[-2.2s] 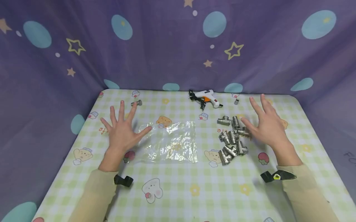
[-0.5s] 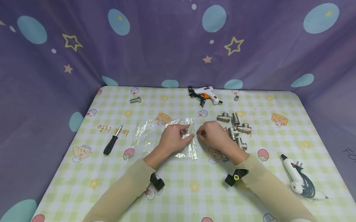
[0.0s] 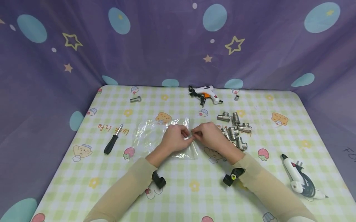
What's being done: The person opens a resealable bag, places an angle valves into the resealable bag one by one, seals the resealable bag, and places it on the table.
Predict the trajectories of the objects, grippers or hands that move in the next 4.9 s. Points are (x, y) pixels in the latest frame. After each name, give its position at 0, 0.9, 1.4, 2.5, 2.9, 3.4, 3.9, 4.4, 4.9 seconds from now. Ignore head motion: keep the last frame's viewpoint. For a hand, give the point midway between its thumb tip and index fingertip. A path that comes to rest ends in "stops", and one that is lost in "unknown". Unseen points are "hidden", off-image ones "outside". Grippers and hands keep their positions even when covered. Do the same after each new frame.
left hand: (187, 137) (183, 136) (180, 135) (177, 134) (182, 133) (186, 135) (184, 131) stops
right hand: (188, 133) (191, 132) (191, 133) (191, 134) (189, 138) (183, 140) (179, 136) (201, 118) (217, 115)

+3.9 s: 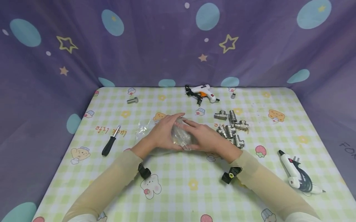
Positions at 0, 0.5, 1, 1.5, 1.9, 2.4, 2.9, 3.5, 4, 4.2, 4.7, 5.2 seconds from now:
metal angle valve: (221, 116) (220, 115) (219, 114) (219, 116) (215, 118) (200, 128) (191, 132) (185, 136) (183, 138) stops
right hand: (176, 136) (198, 117) (213, 113) (214, 118) (209, 119) (194, 130) (185, 135) (183, 139) (181, 137) (185, 134) (208, 117) (227, 110)

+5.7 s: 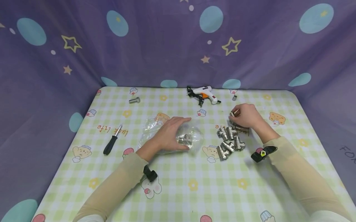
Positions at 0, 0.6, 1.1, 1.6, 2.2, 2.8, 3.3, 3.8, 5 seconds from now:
metal angle valve: (234, 116) (230, 116) (219, 121) (203, 130) (189, 133) (186, 134) (185, 136) (182, 138) (182, 138)
right hand: (226, 115) (223, 114) (214, 119) (202, 130) (190, 133) (184, 135) (184, 136) (202, 129) (216, 134)

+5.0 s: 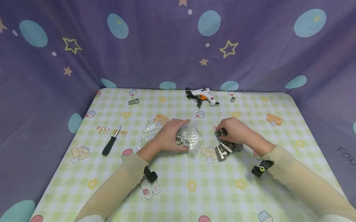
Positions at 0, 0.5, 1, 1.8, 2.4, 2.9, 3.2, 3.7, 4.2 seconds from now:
metal angle valve: (221, 133) (218, 132) (216, 128) (195, 132) (188, 133) (185, 134) stops
right hand: (214, 135) (212, 133) (209, 130) (193, 131) (187, 132) (184, 134) (183, 136) (182, 134) (195, 130)

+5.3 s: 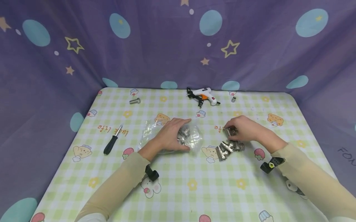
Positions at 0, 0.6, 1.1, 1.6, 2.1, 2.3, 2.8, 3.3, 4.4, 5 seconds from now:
metal angle valve: (229, 132) (226, 130) (210, 131) (195, 137) (186, 139) (185, 139) (185, 139) (185, 139) (185, 139) hidden
metal angle valve: (221, 154) (221, 154) (221, 154) (221, 154) (221, 154) (221, 154) (221, 154) (221, 153) (204, 131) (192, 131)
right hand: (222, 134) (220, 131) (202, 132) (188, 139) (185, 140) (188, 138) (207, 143) (213, 154) (197, 132) (189, 135)

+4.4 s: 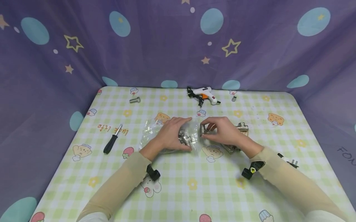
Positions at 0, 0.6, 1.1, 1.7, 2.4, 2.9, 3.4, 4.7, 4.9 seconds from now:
metal angle valve: (204, 130) (192, 130) (188, 132) (184, 132) (184, 132) (184, 132) (184, 132) hidden hidden
metal angle valve: (228, 147) (228, 147) (228, 147) (228, 147) (227, 146) (227, 147) (224, 142) (190, 137) (187, 136)
right hand: (197, 131) (189, 134) (185, 135) (200, 130) (219, 143) (221, 149) (217, 143) (190, 140) (188, 141)

